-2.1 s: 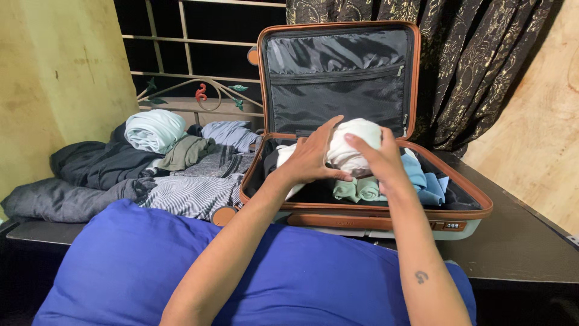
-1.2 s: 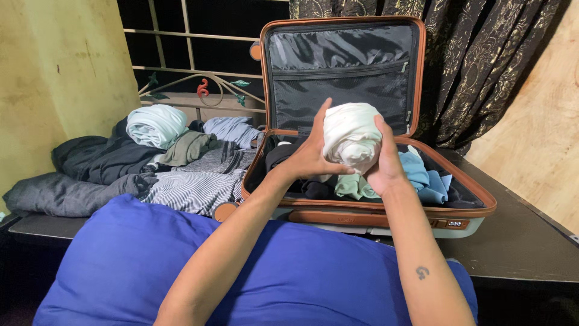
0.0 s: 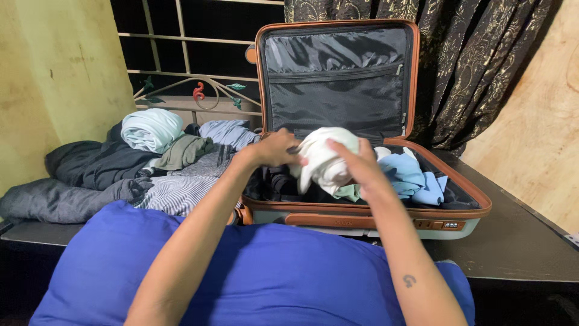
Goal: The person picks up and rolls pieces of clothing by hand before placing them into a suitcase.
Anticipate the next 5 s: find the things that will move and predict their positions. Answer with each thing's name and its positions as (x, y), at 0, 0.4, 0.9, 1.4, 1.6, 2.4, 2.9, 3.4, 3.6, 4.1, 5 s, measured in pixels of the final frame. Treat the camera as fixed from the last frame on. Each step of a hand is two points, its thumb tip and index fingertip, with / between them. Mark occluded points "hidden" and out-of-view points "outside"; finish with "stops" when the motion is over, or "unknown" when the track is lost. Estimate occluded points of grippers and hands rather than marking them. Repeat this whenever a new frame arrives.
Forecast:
white rolled garment: (327, 158) (291, 176) (278, 180) (280, 183) (287, 185) stops
olive green t-shirt: (183, 152) (183, 152) (183, 152) (183, 152) (183, 152) (183, 152) (197, 138) (230, 99) (260, 90) (321, 111) (335, 136)
left hand: (304, 165)/(294, 154) (270, 200)/(286, 182) (258, 170)/(277, 160) (288, 171)/(277, 166) (268, 156)/(267, 150) (183, 133)/(180, 133) (195, 146)/(191, 136) (224, 102)/(217, 94) (248, 90)/(248, 81) (298, 91)/(304, 102) (292, 123)/(294, 126)
right hand: (333, 139)/(344, 140) (288, 174)/(314, 153) (282, 177)/(302, 167) (278, 182)/(299, 171) (280, 162)/(304, 166) (209, 147)/(221, 139) (215, 149)/(222, 145) (254, 126)/(277, 104) (276, 118)/(288, 87) (327, 126)/(337, 109) (361, 128)/(351, 130)

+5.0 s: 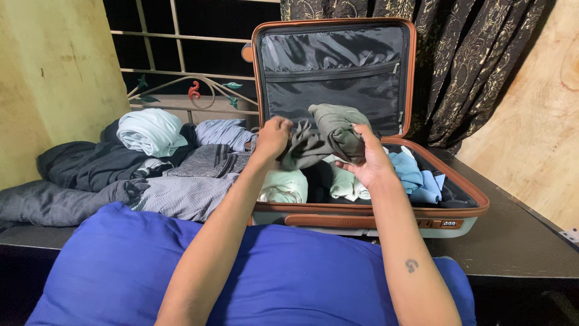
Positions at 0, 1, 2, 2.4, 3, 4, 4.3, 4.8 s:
olive green t-shirt: (331, 134) (305, 137) (328, 140) (324, 132) (311, 135) (326, 130) (314, 142) (310, 148)
left hand: (287, 121)/(289, 125) (274, 100)/(316, 111) (308, 117)/(301, 133) (294, 109)/(282, 120) (296, 105)/(290, 127) (291, 123)/(281, 108) (315, 133)/(316, 96) (313, 107)/(316, 109)
right hand: (357, 126)/(347, 128) (322, 131)/(303, 144) (334, 132)/(335, 128) (344, 120)/(338, 118) (330, 131)/(331, 137) (355, 122)/(346, 121) (340, 126)/(318, 130) (341, 127)/(333, 121)

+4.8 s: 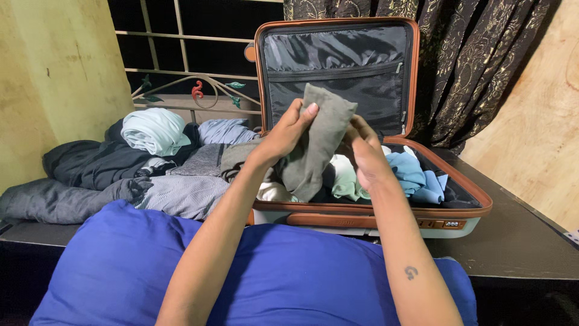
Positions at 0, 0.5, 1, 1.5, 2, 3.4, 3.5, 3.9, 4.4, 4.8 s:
olive green t-shirt: (313, 145) (319, 155) (319, 159) (321, 143) (333, 83) (352, 50) (353, 57) (340, 147) (329, 178) (315, 165)
left hand: (317, 105)/(319, 108) (319, 104)/(320, 105) (348, 108)/(342, 123) (315, 93)/(315, 100) (324, 1)/(320, 17) outside outside (267, 60)/(265, 54) (279, 147)/(282, 133) (300, 100)/(291, 99)
right hand: (344, 125)/(336, 119) (334, 124)/(340, 110) (352, 118)/(374, 105) (358, 113)/(367, 101) (397, 39)/(412, 26) outside outside (405, 75)/(399, 73) (360, 133)/(368, 135) (318, 144)/(326, 125)

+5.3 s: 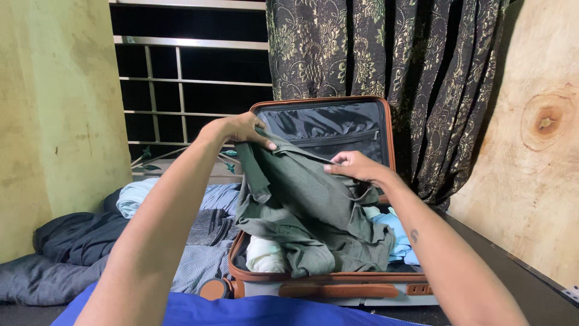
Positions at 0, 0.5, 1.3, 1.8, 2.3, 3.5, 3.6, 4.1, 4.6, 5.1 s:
olive green t-shirt: (309, 206) (309, 201) (319, 191) (324, 183) (321, 196) (317, 205) (317, 191) (328, 146) (328, 172) (324, 197)
left hand: (272, 151)/(265, 134) (262, 132)/(255, 126) (250, 134)/(248, 124) (252, 101)/(263, 100) (264, 106)/(271, 107) (261, 144)/(261, 149) (258, 121)/(261, 126) (264, 40)/(266, 32) (281, 82)/(270, 66) (332, 94)/(322, 88)
right hand: (328, 167)/(331, 168) (363, 178)/(362, 164) (387, 154)/(394, 148) (397, 121)/(385, 115) (373, 125)/(371, 126) (362, 156)/(370, 157) (373, 135)/(373, 135) (399, 65)/(402, 53) (378, 95)/(383, 80) (347, 62)/(340, 81)

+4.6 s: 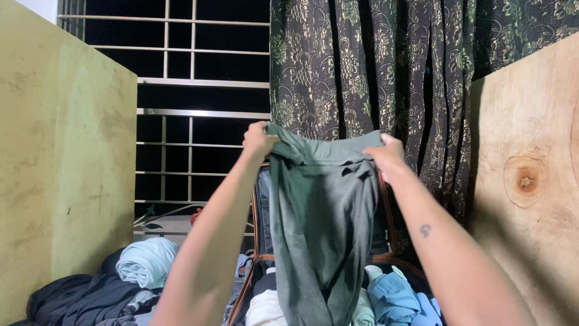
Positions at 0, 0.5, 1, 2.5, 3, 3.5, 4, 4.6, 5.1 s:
olive green t-shirt: (323, 222) (319, 247) (315, 232) (316, 182) (278, 203) (283, 255) (302, 265) (317, 259) (317, 254)
left hand: (279, 141)/(270, 128) (324, 152)/(316, 146) (308, 135)/(309, 135) (292, 216)/(280, 200) (210, 212)/(211, 198) (274, 240)/(274, 224) (313, 236)/(306, 248) (327, 293)/(321, 233) (314, 267)/(316, 224)
right hand: (364, 152)/(368, 140) (335, 126)/(331, 141) (329, 142)/(348, 131) (374, 124)/(371, 122) (363, 176)/(359, 171) (326, 231)/(322, 224) (323, 235)/(318, 242) (338, 231)/(329, 236) (337, 231)/(321, 233)

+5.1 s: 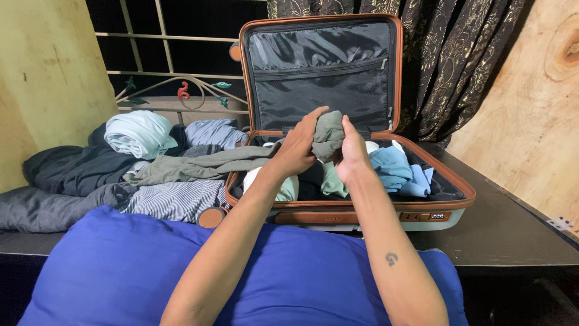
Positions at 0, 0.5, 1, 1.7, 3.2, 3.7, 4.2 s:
left hand: (322, 151)/(326, 107) (337, 157)/(333, 105) (328, 152)/(329, 110) (312, 144)/(321, 99) (319, 168)/(320, 103) (311, 153)/(323, 116) (321, 160)/(336, 110)
right hand: (347, 116)/(330, 119) (347, 111)/(325, 116) (331, 112)/(338, 132) (351, 112)/(334, 114) (331, 123)/(328, 127) (324, 134)/(327, 127) (344, 136)/(336, 128)

